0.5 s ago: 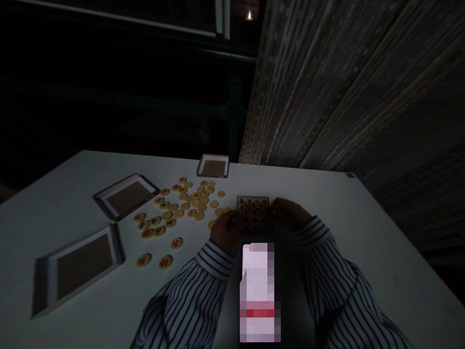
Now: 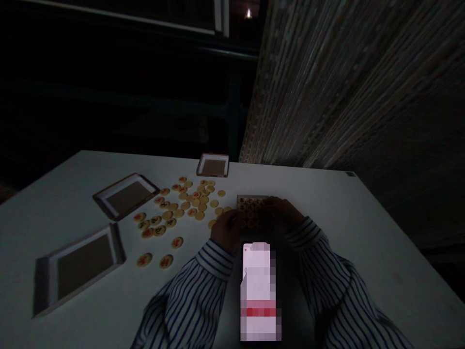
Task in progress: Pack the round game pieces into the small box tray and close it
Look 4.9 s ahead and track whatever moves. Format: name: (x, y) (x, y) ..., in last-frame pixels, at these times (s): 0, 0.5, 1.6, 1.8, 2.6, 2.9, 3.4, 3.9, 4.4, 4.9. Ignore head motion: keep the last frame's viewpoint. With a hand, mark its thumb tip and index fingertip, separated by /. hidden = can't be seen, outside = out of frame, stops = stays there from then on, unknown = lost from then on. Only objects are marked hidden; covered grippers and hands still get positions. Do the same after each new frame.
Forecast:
left hand: (241, 218)/(240, 213) (241, 221)/(241, 214) (242, 226)/(243, 220) (241, 226)/(242, 219) (242, 226)/(243, 219) (242, 226)/(243, 219) (239, 226)/(241, 218) (222, 234)/(224, 225) (161, 243)/(166, 232) (106, 233)/(119, 220)
right hand: (264, 217)/(264, 216) (272, 210)/(265, 203) (269, 228)/(260, 217) (271, 229)/(264, 216) (271, 229)/(265, 217) (270, 229)/(263, 219) (268, 227)/(261, 219) (274, 223)/(274, 215) (246, 216)/(244, 212) (177, 218)/(181, 214)

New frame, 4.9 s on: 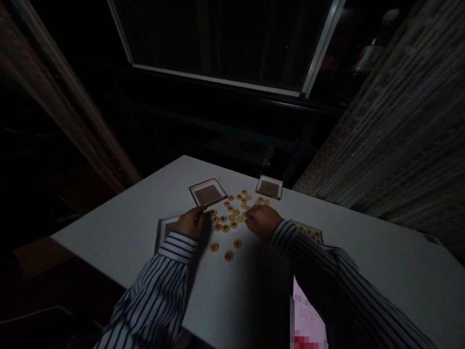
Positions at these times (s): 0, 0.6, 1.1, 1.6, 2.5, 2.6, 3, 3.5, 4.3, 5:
round wooden game piece with red character: (214, 212) hidden hidden hidden (213, 207) (214, 207) (216, 207) (225, 208) (245, 222) (257, 233)
left hand: (203, 214)/(207, 208) (204, 216)/(208, 208) (206, 218)/(210, 208) (205, 217)/(210, 208) (209, 207)/(210, 205) (211, 207)/(211, 206) (214, 208)/(214, 206) (225, 209)/(224, 207) (244, 221)/(243, 219) (257, 230)/(255, 228)
right hand: (247, 220)/(247, 218) (213, 213)/(218, 212) (210, 213)/(215, 214) (210, 214)/(213, 212) (212, 212)/(213, 206) (212, 212)/(212, 206) (216, 212)/(214, 205) (240, 205)/(236, 200) (265, 214)/(259, 208) (284, 223)/(278, 217)

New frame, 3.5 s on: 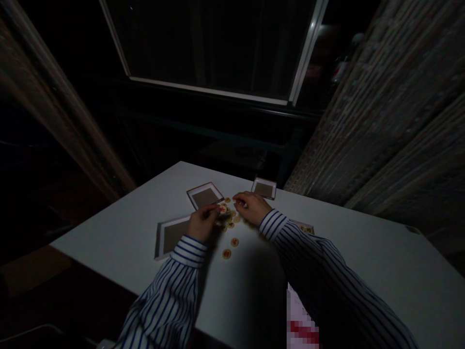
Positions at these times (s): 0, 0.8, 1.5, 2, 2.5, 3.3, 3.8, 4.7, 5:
round wooden game piece with red character: (222, 208) (241, 221) (253, 230) (260, 230) (269, 228) (287, 216) (296, 212) (310, 209) (312, 213)
left hand: (222, 209)/(221, 208) (240, 219)/(239, 218) (252, 227)/(251, 226) (259, 227)/(258, 226) (269, 226)/(268, 225) (289, 217)/(286, 214) (298, 210)/(296, 208) (315, 210)/(312, 210) (314, 212)/(311, 211)
right hand: (236, 205)/(232, 200) (259, 211)/(254, 207) (277, 219)/(272, 215) (291, 219)/(284, 214) (297, 220)/(291, 215) (310, 219)/(303, 213) (315, 217)/(309, 212) stops

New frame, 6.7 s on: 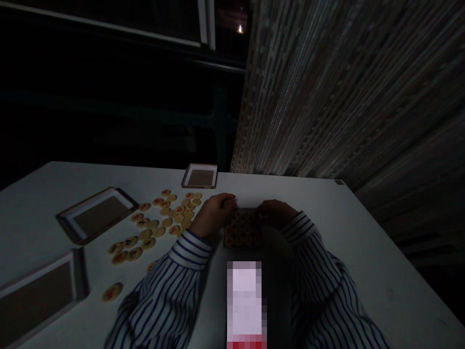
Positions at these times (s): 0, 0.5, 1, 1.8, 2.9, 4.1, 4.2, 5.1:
left hand: (235, 202)/(236, 197) (236, 203)/(237, 199) (237, 204)/(238, 200) (237, 204)/(238, 201) (237, 203)/(238, 200) (233, 197)/(233, 194) (230, 195)/(231, 192) (172, 180)/(174, 180)
right hand: (258, 221)/(257, 218) (258, 220)/(257, 216) (257, 221)/(257, 219) (262, 219)/(258, 216) (259, 221)/(259, 219) (264, 199)/(261, 200) (264, 198)/(261, 198) (250, 193)/(247, 191)

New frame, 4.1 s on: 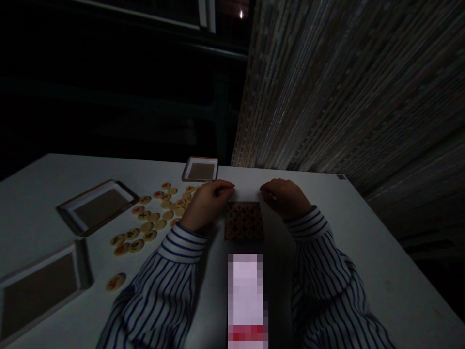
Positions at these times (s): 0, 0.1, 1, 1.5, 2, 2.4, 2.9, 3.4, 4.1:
round wooden game piece with red character: hidden hidden hidden hidden hidden hidden hidden (182, 183) (210, 187)
left hand: (234, 190)/(234, 188) (231, 188)/(231, 186) (172, 173)/(173, 173) (168, 200)/(171, 196) (177, 206)/(177, 205) (181, 206)/(179, 209) (182, 201)/(179, 204) (186, 185)/(185, 180) (212, 192)/(212, 180)
right hand: (265, 193)/(262, 194) (265, 192)/(262, 192) (252, 186)/(248, 184) (224, 198)/(221, 195) (221, 203)/(216, 199) (222, 202)/(218, 198) (223, 202)/(219, 197) (226, 200)/(223, 194) (243, 197)/(237, 192)

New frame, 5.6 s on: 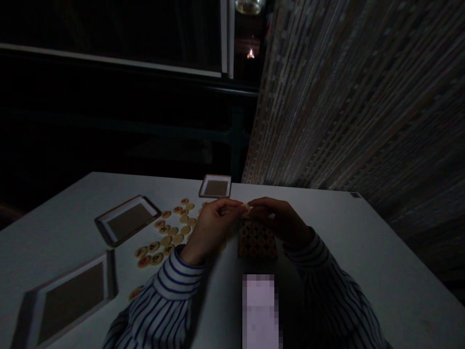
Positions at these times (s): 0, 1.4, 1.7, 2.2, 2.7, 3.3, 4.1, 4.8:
left hand: (246, 207)/(244, 206) (245, 208)/(246, 203) (245, 210)/(248, 209) (245, 210)/(245, 206) (250, 214)/(249, 210) (249, 212)/(249, 213) (251, 212)/(253, 212) (250, 215)/(249, 209)

